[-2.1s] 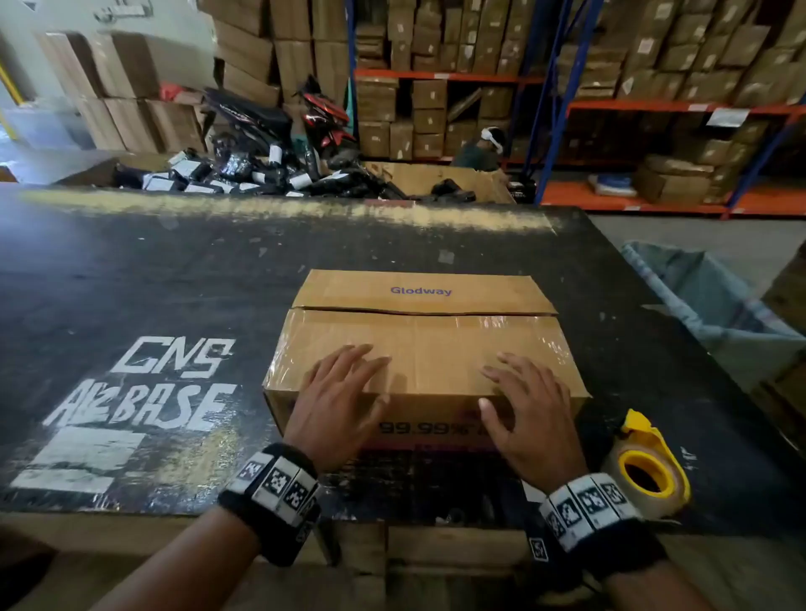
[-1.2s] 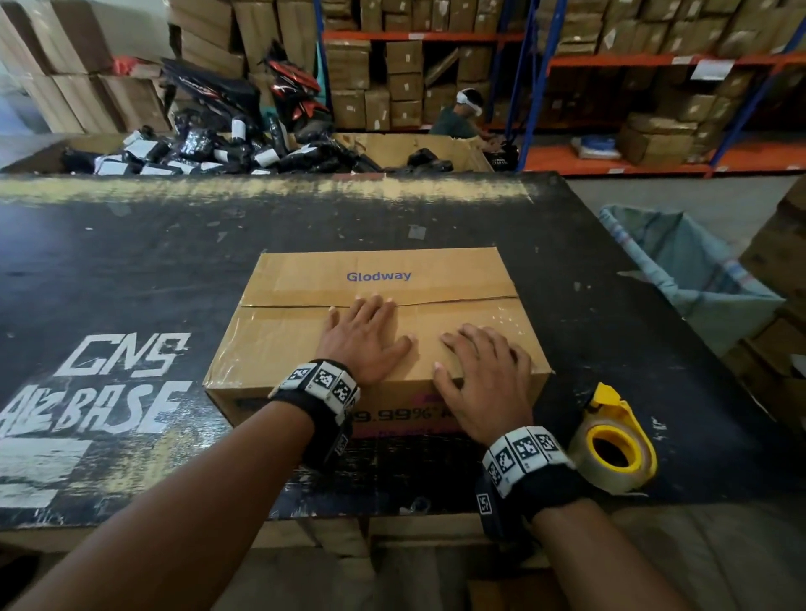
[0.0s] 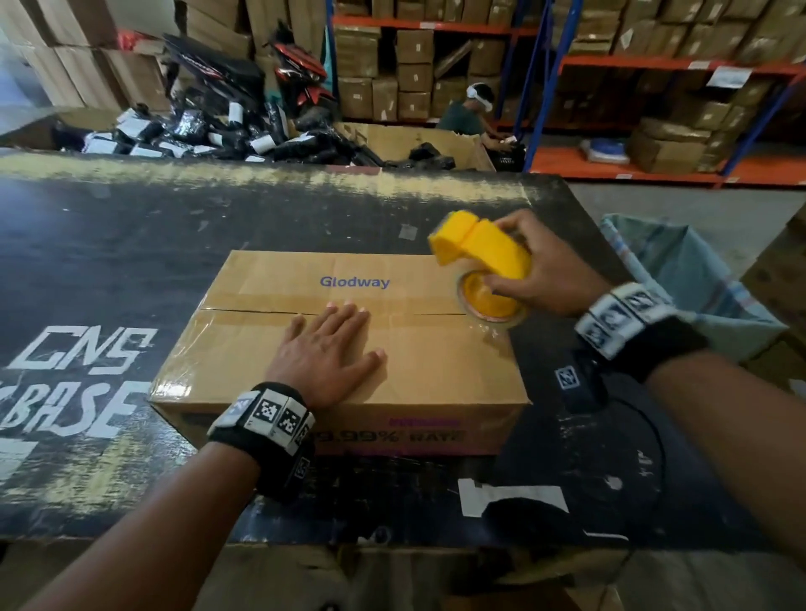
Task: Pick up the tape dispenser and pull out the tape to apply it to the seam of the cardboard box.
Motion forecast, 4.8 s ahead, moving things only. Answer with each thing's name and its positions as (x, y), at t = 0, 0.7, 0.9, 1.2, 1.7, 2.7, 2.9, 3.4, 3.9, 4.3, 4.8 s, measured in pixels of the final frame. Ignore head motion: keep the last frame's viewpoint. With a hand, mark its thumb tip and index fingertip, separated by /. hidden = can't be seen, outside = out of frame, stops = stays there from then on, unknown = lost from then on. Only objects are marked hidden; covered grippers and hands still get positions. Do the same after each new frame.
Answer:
yellow tape dispenser with clear tape: (485, 265) (314, 247) (260, 262) (256, 266) (256, 263) (320, 266) (324, 267) (319, 269) (295, 273) (281, 272) (249, 265)
left hand: (380, 349)/(367, 304) (274, 345)/(271, 301) (235, 310)/(242, 289) (212, 266)/(224, 253) (217, 256)/(233, 248) (269, 256)/(284, 249) (288, 253)/(303, 240) (297, 250)/(306, 263) (258, 264)/(265, 275) (233, 259)/(233, 266) (218, 263)/(219, 264)
right hand: (480, 285)/(492, 235) (320, 263)/(329, 237) (265, 280)/(275, 250) (263, 288)/(272, 252) (269, 290)/(278, 250) (331, 288)/(334, 248) (330, 290)/(334, 246) (321, 289)/(335, 246) (324, 291)/(321, 248) (310, 291)/(310, 251) (264, 293)/(266, 241)

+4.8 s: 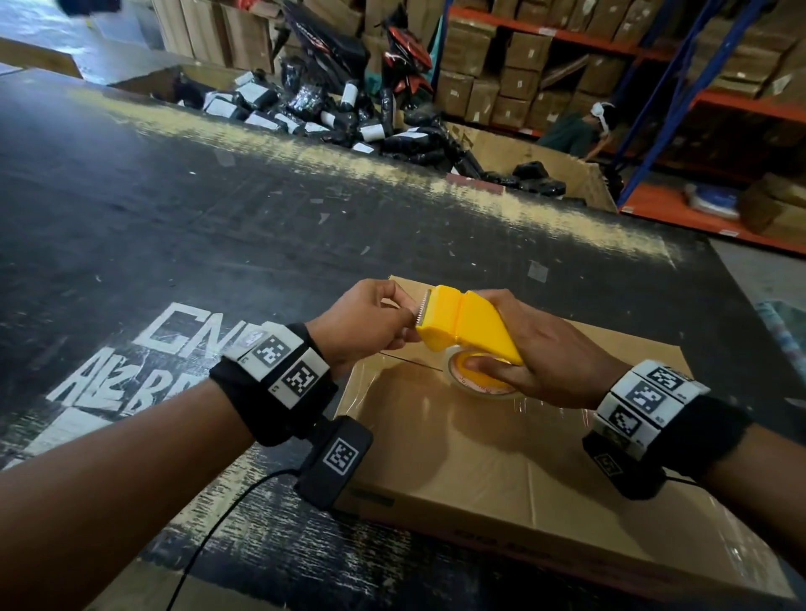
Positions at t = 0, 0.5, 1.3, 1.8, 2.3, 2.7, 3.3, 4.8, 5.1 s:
yellow tape dispenser with clear tape: (472, 336) (435, 339) (426, 343) (427, 345) (532, 361) (656, 413) (648, 413) outside outside
left hand: (413, 310)/(416, 313) (317, 315)/(324, 310) (335, 336)/(333, 338) (358, 375)/(369, 328) (380, 394)/(370, 338) (397, 387)/(407, 326) (553, 459)/(524, 375) outside/(795, 472) outside
right hand: (470, 366)/(472, 296) (426, 352)/(408, 279) (414, 350)/(395, 301) (404, 353)/(381, 314) (527, 371)/(485, 322) (659, 435)/(611, 369) (636, 420)/(598, 360) outside outside

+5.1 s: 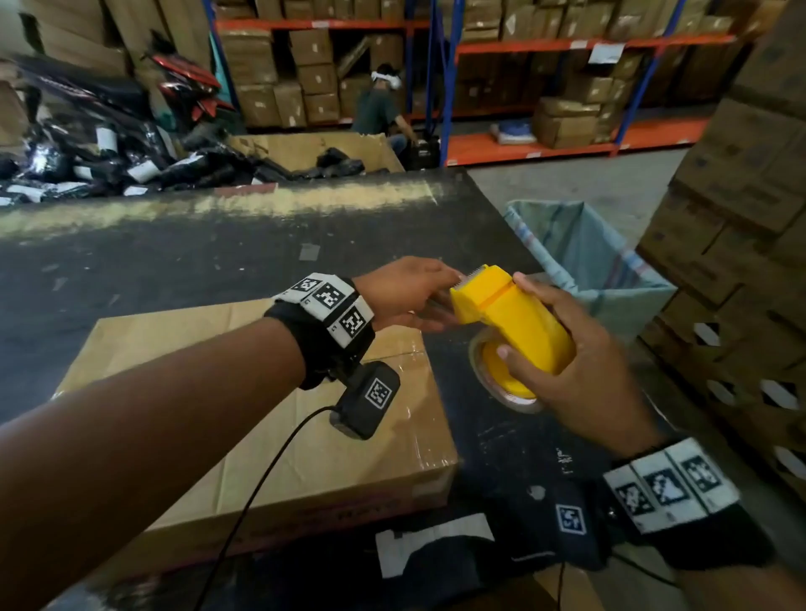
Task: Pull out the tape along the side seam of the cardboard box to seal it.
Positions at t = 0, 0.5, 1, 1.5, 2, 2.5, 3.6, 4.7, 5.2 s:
yellow tape dispenser with clear tape: (511, 333) (453, 330) (403, 324) (395, 321) (394, 333) (420, 540) outside (107, 455) outside
left hand: (460, 279)/(467, 289) (441, 261)/(459, 247) (389, 248)/(404, 242) (397, 274)/(409, 268) (376, 297)/(396, 277) (373, 294)/(392, 269) (450, 486)/(467, 412) (142, 517)/(163, 436) outside/(40, 397)
right hand: (503, 352)/(521, 276) (433, 346)/(488, 271) (377, 328)/(424, 276) (372, 320)/(414, 280) (370, 335)/(411, 297) (372, 539)/(442, 437) outside/(469, 584) (87, 490)/(135, 387) outside

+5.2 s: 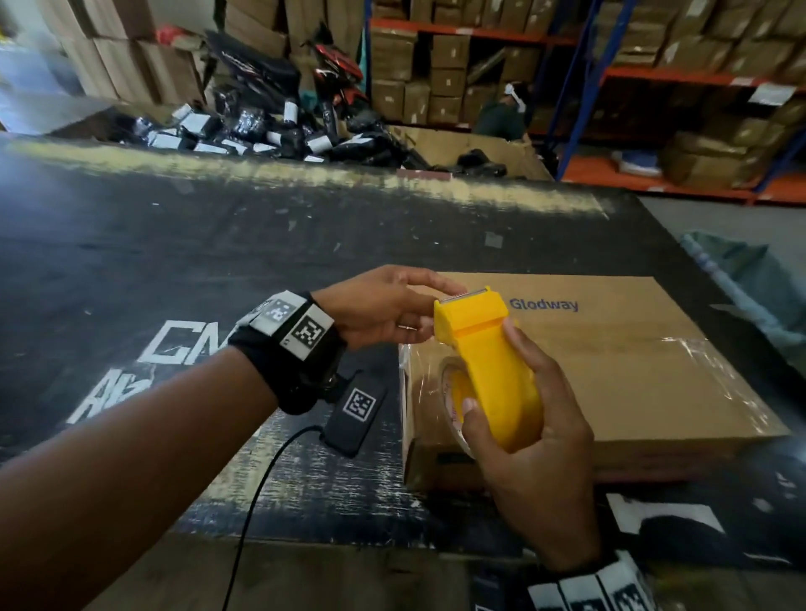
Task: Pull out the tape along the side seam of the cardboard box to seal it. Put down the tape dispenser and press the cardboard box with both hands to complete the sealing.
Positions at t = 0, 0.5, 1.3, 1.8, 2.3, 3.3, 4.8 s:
yellow tape dispenser with clear tape: (486, 370) (469, 364) (432, 310) (431, 351) (448, 511) (521, 569) outside
left hand: (444, 307)/(462, 301) (420, 219)/(430, 207) (399, 271)/(416, 267) (418, 270)/(433, 272) (415, 253)/(427, 256) (421, 430)/(455, 383) (500, 403)/(472, 350)
right hand: (465, 404)/(513, 327) (444, 378)/(497, 295) (417, 303)/(454, 270) (411, 341)/(456, 296) (441, 526)/(469, 462) (511, 564)/(528, 497) (711, 408)/(705, 355)

